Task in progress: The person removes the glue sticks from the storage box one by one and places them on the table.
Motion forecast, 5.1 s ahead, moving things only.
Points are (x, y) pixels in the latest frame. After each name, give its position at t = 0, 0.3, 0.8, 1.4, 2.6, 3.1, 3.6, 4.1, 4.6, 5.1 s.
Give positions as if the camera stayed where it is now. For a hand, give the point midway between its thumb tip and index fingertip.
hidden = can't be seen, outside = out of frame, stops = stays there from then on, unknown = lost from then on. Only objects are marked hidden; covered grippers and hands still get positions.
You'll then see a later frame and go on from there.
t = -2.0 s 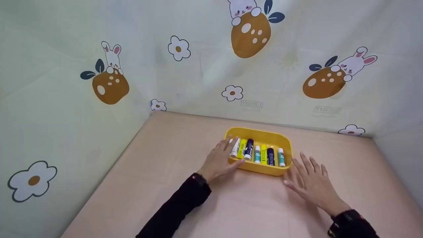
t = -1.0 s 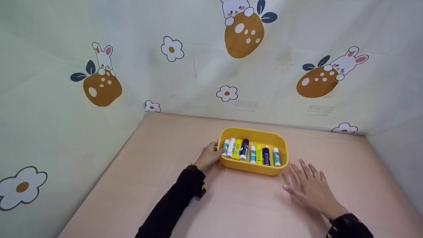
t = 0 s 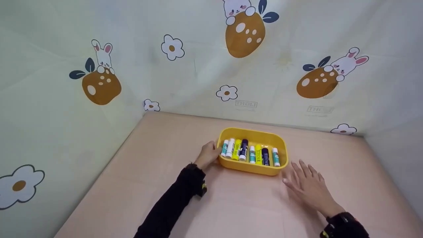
yellow plastic storage box: (252, 151) (253, 152) (255, 156) (257, 160) (255, 176) stops
teal and white glue stick: (276, 157) (276, 157) (281, 162) (283, 167) (282, 182) (282, 181) (282, 182) hidden hidden hidden
navy glue stick: (266, 157) (266, 157) (269, 162) (271, 167) (275, 183) (275, 182) (266, 177) stops
yellow glue stick: (258, 154) (258, 154) (262, 159) (264, 164) (263, 180) (263, 180) (259, 178) stops
teal and white glue stick: (252, 154) (252, 154) (255, 158) (256, 163) (256, 180) (256, 179) (252, 178) stops
left hand: (216, 152) (216, 152) (217, 154) (219, 158) (219, 175) (217, 172) (221, 156) stops
right hand: (287, 172) (288, 162) (284, 158) (286, 167) (286, 182) (286, 181) (284, 167) (270, 169) (271, 174) (270, 178)

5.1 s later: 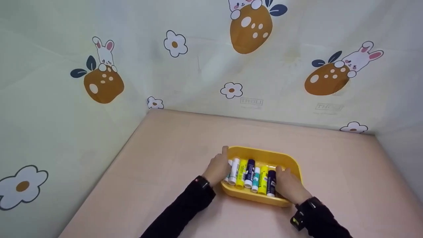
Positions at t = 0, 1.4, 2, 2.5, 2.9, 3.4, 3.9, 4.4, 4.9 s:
teal and white glue stick: hidden (285, 170) (308, 172) (310, 180) (308, 183) (307, 182) (307, 187) stops
right hand: (276, 178) (279, 173) (300, 173) (304, 181) (302, 183) (303, 182) (300, 169) (273, 171) (265, 177)

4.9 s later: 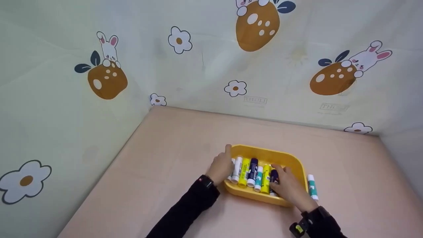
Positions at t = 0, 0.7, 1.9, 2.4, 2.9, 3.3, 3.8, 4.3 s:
navy glue stick: (274, 181) (274, 180) (287, 179) (306, 180) (323, 187) (325, 190) (322, 190) (321, 190)
right hand: (268, 176) (268, 178) (279, 170) (299, 171) (314, 178) stops

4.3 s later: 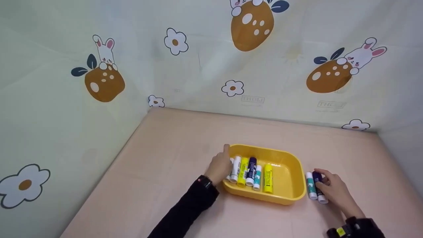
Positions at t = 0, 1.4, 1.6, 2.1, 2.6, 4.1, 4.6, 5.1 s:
yellow glue stick: (268, 178) (268, 178) (268, 178) (267, 178) (266, 178) (277, 168) (297, 166) (319, 173)
right hand: (315, 179) (274, 168) (266, 170) (261, 173) (258, 176) (267, 163) (288, 163) (309, 169)

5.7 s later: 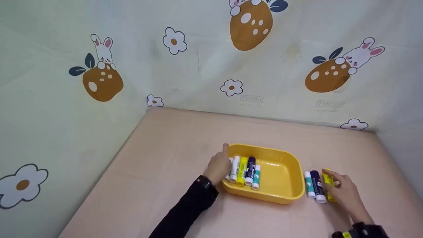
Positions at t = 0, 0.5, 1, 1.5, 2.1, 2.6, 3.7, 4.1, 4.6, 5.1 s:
teal and white glue stick: (256, 177) (256, 177) (256, 177) (256, 177) (256, 177) (256, 177) (258, 175) (261, 175) (266, 171) (282, 166)
right hand: (321, 179) (321, 182) (322, 181) (314, 169) (269, 169) (252, 177) (251, 179) (253, 180) (259, 175) (276, 169)

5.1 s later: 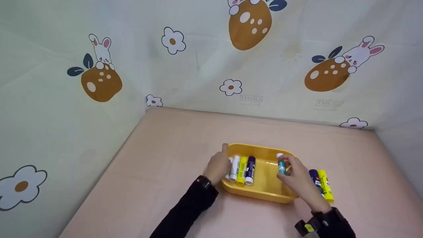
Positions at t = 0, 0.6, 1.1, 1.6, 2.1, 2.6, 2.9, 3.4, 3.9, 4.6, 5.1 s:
teal and white glue stick: (282, 166) (316, 172) (338, 184) (337, 188) (332, 187) stops
right hand: (276, 169) (310, 174) (332, 184) (333, 188) (330, 187) (332, 183) (322, 175) (284, 166) (282, 170) (288, 172) (287, 171)

